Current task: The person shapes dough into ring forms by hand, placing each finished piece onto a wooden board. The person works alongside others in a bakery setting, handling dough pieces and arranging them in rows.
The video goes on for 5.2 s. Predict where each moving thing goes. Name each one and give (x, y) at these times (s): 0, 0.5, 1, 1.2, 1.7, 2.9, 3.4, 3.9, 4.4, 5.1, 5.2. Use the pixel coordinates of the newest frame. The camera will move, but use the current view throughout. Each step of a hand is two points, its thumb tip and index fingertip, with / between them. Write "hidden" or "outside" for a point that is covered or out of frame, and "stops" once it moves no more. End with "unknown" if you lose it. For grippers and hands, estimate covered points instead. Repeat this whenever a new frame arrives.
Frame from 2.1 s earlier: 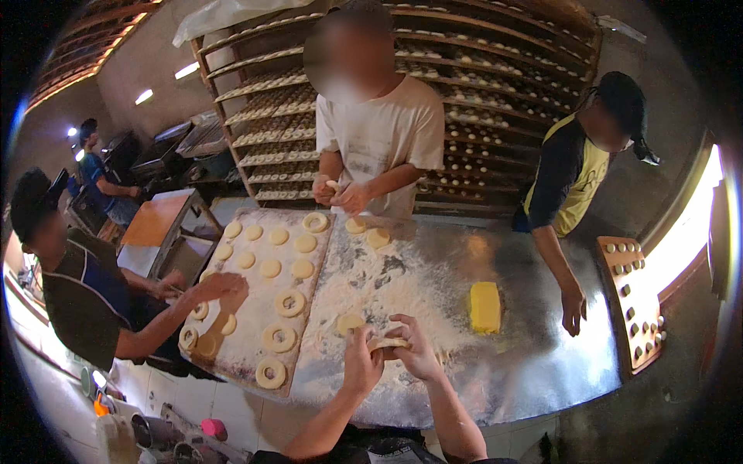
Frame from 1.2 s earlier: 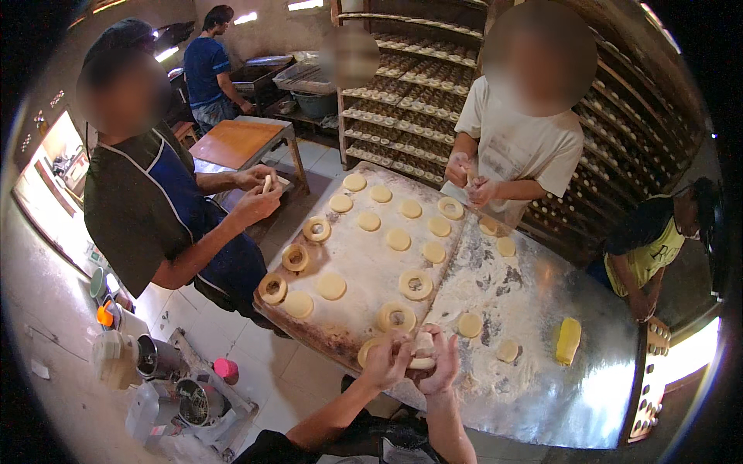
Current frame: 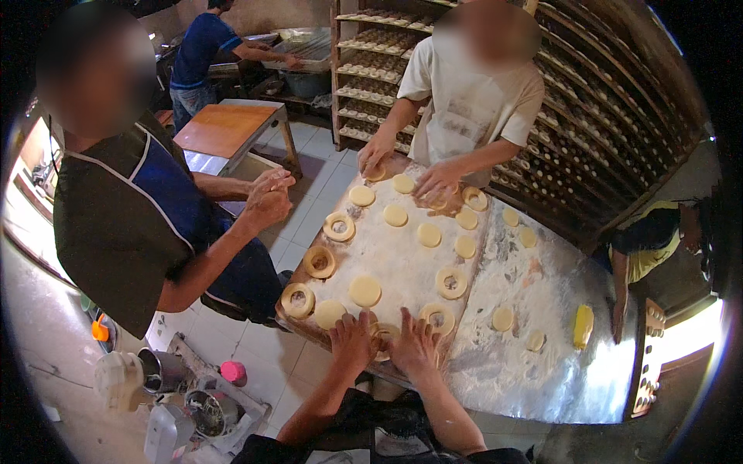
pale dough piece: (503, 318) (503, 318) (503, 318) (503, 318) (532, 313) (498, 340) (448, 348) (422, 326) (420, 308) (405, 301) (402, 299)
pale dough piece: (330, 313) (333, 313) (357, 316) (432, 318) (480, 305) (491, 317) stops
pale dough piece: (365, 290) (364, 291) (416, 321) (465, 315) (503, 319) stops
left hand: (376, 338)/(361, 312) (340, 317)/(327, 302) (362, 320)/(359, 311) (432, 320)/(430, 305) (472, 301)/(472, 291) (490, 342)/(493, 322) (429, 330)/(429, 325) (423, 317)/(422, 314) (417, 293)/(416, 295) (399, 295)/(385, 274) (399, 302)/(387, 276)
right hand: (393, 337)/(410, 307) (375, 292)/(383, 273) (420, 315)/(425, 299) (476, 316)/(477, 296) (535, 317)/(542, 305) (495, 347)/(500, 314) (465, 323)/(445, 314) (439, 313)/(424, 295) (446, 294)/(421, 280) (412, 284)/(424, 267) (408, 295)/(416, 276)

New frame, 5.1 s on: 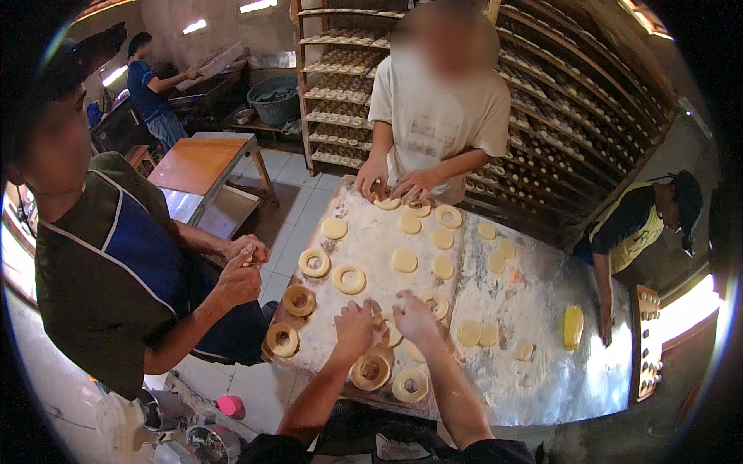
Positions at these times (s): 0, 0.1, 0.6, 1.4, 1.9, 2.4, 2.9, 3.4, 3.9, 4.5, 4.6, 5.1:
pale dough piece: (468, 333) (468, 333) (468, 333) (468, 333) (468, 333) (468, 333) (468, 333) (468, 333) (468, 333) (485, 336) (488, 336) (500, 344)
pale dough piece: (488, 334) (488, 334) (487, 338) (514, 352) (518, 363) (511, 378) (451, 357) (374, 324) (338, 317) stops
left hand: (381, 323)/(365, 303) (381, 329)/(367, 305) (391, 327)/(383, 306) (508, 362)/(499, 353) (501, 363)/(502, 345) (496, 364)/(493, 357) (434, 342)/(429, 338) (353, 312)/(358, 314) (325, 313)/(305, 292) (314, 316)/(302, 300) (330, 317)/(326, 302) (491, 345)/(482, 345)
right hand: (393, 310)/(403, 292) (390, 322)/(396, 302) (469, 337)/(478, 322) (507, 359)/(514, 335) (530, 359)/(518, 339) (519, 350)/(495, 344) (442, 337)/(429, 326) (380, 297)/(365, 292) (348, 314)/(360, 281) (455, 333)/(468, 319) (484, 338)/(495, 328) (496, 349)/(506, 334)

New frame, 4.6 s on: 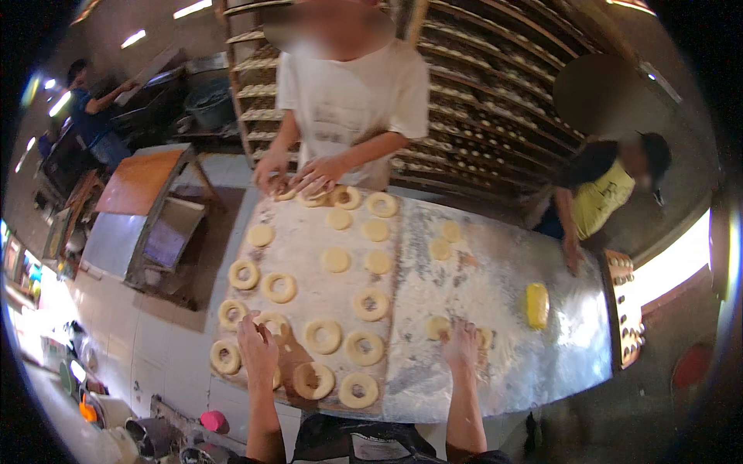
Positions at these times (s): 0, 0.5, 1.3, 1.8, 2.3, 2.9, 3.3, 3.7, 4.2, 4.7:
pale dough piece: (439, 328) (451, 339) (445, 353) (401, 360) (345, 325) (334, 277) (321, 290) stops
pale dough piece: (336, 259) (336, 259) (336, 259) (336, 259) (336, 259) (336, 259) (336, 259) (337, 260) (399, 282) (438, 307)
pale dough piece: (377, 261) (377, 261) (377, 261) (377, 261) (377, 261) (377, 261) (377, 261) (380, 261) (462, 298) (486, 312)
left hand: (266, 329)/(259, 314) (441, 340)/(432, 339) (428, 354)/(428, 333) (382, 346)/(381, 342) (334, 310)/(335, 310) (335, 265)/(327, 259) (316, 293)/(311, 265) (330, 265)/(325, 249) (398, 284)/(398, 274) (476, 312)/(463, 305)
right hand: (436, 329)/(447, 318) (449, 343)/(458, 325) (456, 347)/(441, 326) (422, 327)/(391, 314) (353, 310)/(340, 291) (341, 257)/(354, 249) (332, 303)/(344, 266) (372, 264)/(385, 249) (453, 298)/(461, 283) (476, 315)/(482, 303)

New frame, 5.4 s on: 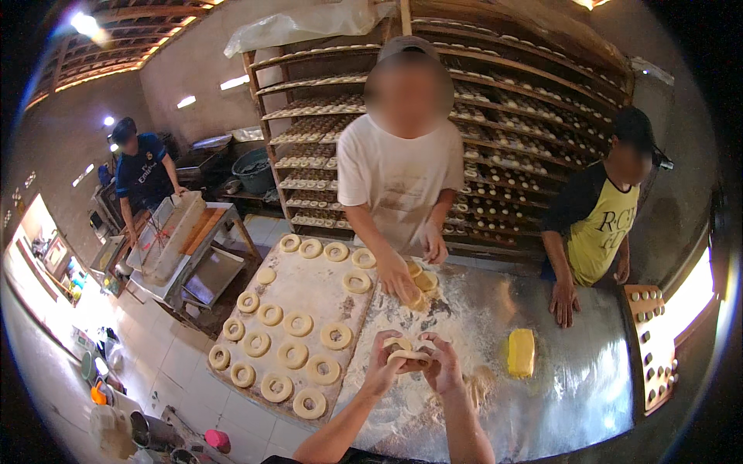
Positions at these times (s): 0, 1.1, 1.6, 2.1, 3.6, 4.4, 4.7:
pale dough piece: (401, 345) (401, 345) (401, 345) (401, 345) (401, 368) (321, 312) (314, 297)
pale dough piece: (410, 356) (335, 303) (354, 301) (351, 306) stops
left hand: (400, 357)/(401, 336) (346, 304)/(347, 301) (362, 285)/(354, 273) (346, 311)/(346, 288) (388, 356)/(387, 346) (323, 309)/(324, 308) (321, 294)/(322, 294)
right hand: (432, 344)/(422, 335) (356, 304)/(349, 297) (373, 290)/(389, 290) (362, 315)/(384, 295) (409, 347)/(399, 337) (340, 300)/(339, 296) (333, 287)/(331, 280)

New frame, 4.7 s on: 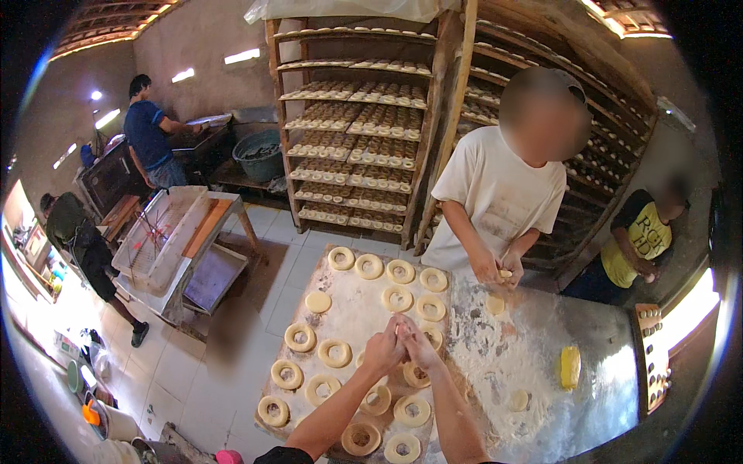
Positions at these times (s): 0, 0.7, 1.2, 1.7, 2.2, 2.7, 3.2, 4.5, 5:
pale dough piece: (518, 400) (518, 400) (517, 401) (535, 396) (531, 391) (485, 391) (407, 362) (345, 321) (349, 320)
pale dough piece: (402, 335) (386, 327) stops
left hand: (402, 328)/(399, 326) (379, 328)/(370, 303) (456, 379)/(458, 364) (526, 405)/(518, 400) (511, 388)/(515, 372) (472, 379)/(469, 373) (395, 349)/(390, 344) (343, 327)/(329, 300) (384, 335)/(380, 322)
right hand: (419, 321)/(410, 310) (390, 332)/(406, 302) (518, 402)/(527, 398) (528, 403)/(539, 387) (530, 392)/(524, 375) (500, 373)/(479, 365) (411, 344)/(398, 329) (351, 328)/(362, 299) (493, 309)/(503, 308)

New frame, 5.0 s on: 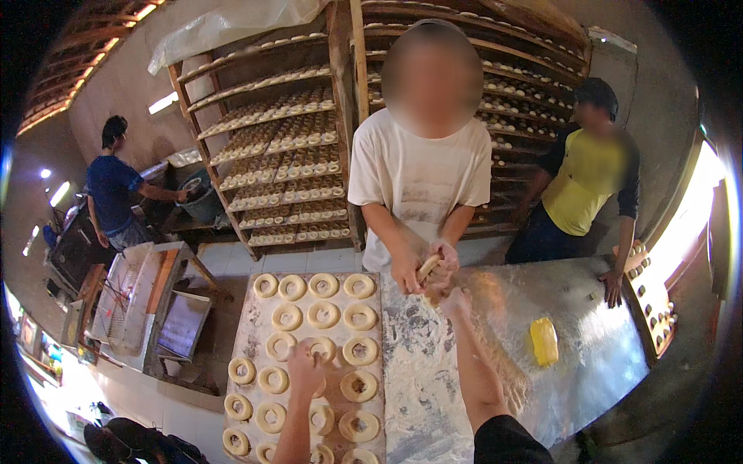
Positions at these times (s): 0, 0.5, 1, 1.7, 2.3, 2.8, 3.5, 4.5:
pale dough piece: (447, 302) (451, 355) (439, 381) (298, 402) (259, 374) (248, 319) (253, 335) (251, 308)
left hand: (317, 354)/(310, 341) (441, 359)/(433, 355) (424, 382)/(425, 366) (298, 383)/(303, 382) (264, 362)/(269, 362) (244, 305)/(247, 308) (256, 337)/(244, 317) (235, 463)/(236, 462)
right hand: (442, 298)/(454, 293) (445, 358)/(451, 340) (433, 371)/(432, 349) (322, 377)/(303, 366) (286, 356)/(272, 351) (251, 309)/(259, 303) (266, 336)/(272, 307) (460, 429)/(457, 429)

